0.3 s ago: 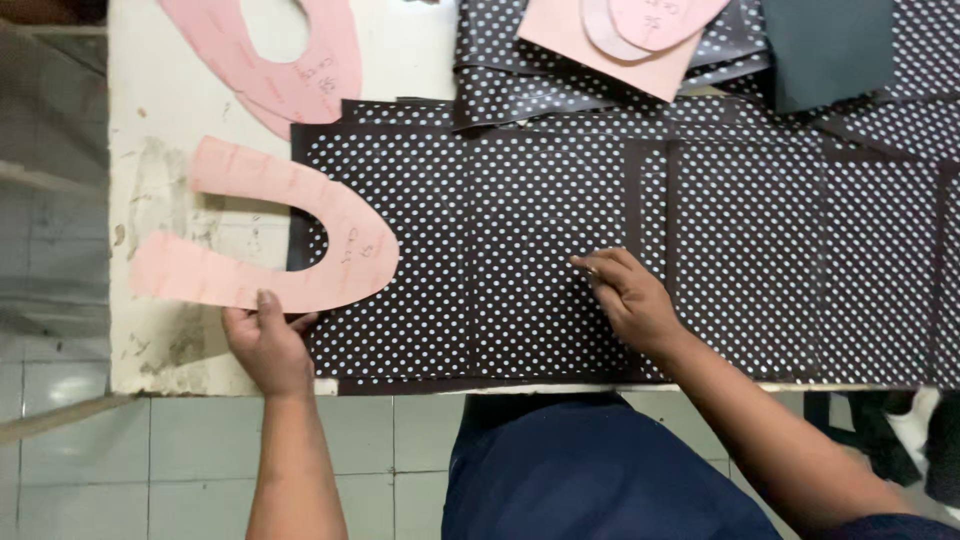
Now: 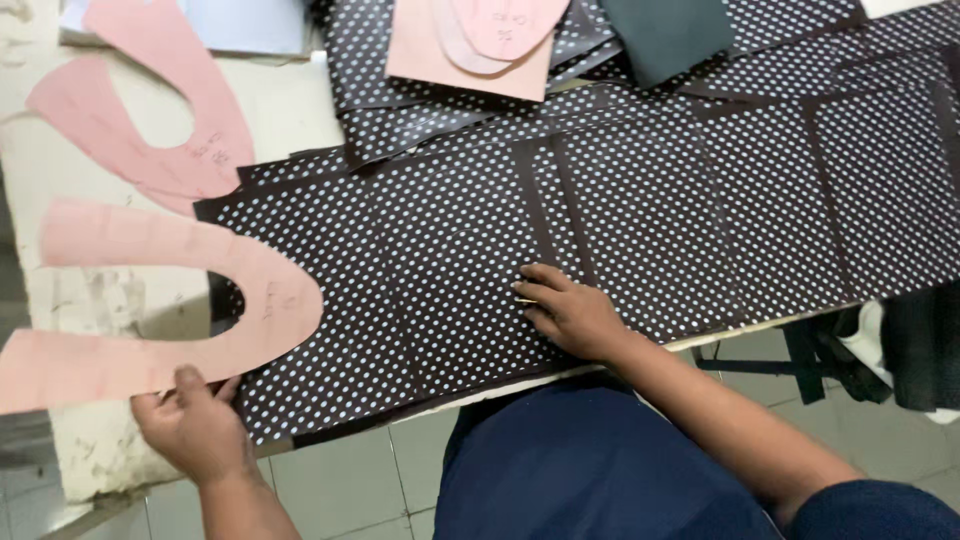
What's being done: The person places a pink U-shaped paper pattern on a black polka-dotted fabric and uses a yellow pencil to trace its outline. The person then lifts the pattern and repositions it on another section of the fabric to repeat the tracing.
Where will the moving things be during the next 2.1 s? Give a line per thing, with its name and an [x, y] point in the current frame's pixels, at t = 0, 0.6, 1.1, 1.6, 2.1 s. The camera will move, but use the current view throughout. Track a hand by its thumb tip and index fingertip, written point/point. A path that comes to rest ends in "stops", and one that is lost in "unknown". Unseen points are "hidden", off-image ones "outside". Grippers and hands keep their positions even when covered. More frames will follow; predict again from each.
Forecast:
pink U-shaped paper pattern: [279, 305] [506, 287] [489, 331] [525, 281] [537, 302]
yellow pencil: [525, 299] [727, 252] [672, 364] [837, 292] outside
polka-dot fabric piece with green backing: [645, 225] [642, 233] [608, 277] [647, 339] [832, 222]
left hand: [187, 373]/[163, 364] [419, 299]/[417, 295] [451, 298]/[436, 296] [453, 290]/[438, 285] [462, 295]/[448, 287]
right hand: [527, 315]/[516, 288] [693, 272]/[737, 247] [678, 376]/[673, 357] [744, 343]/[736, 339] outside/[953, 220]

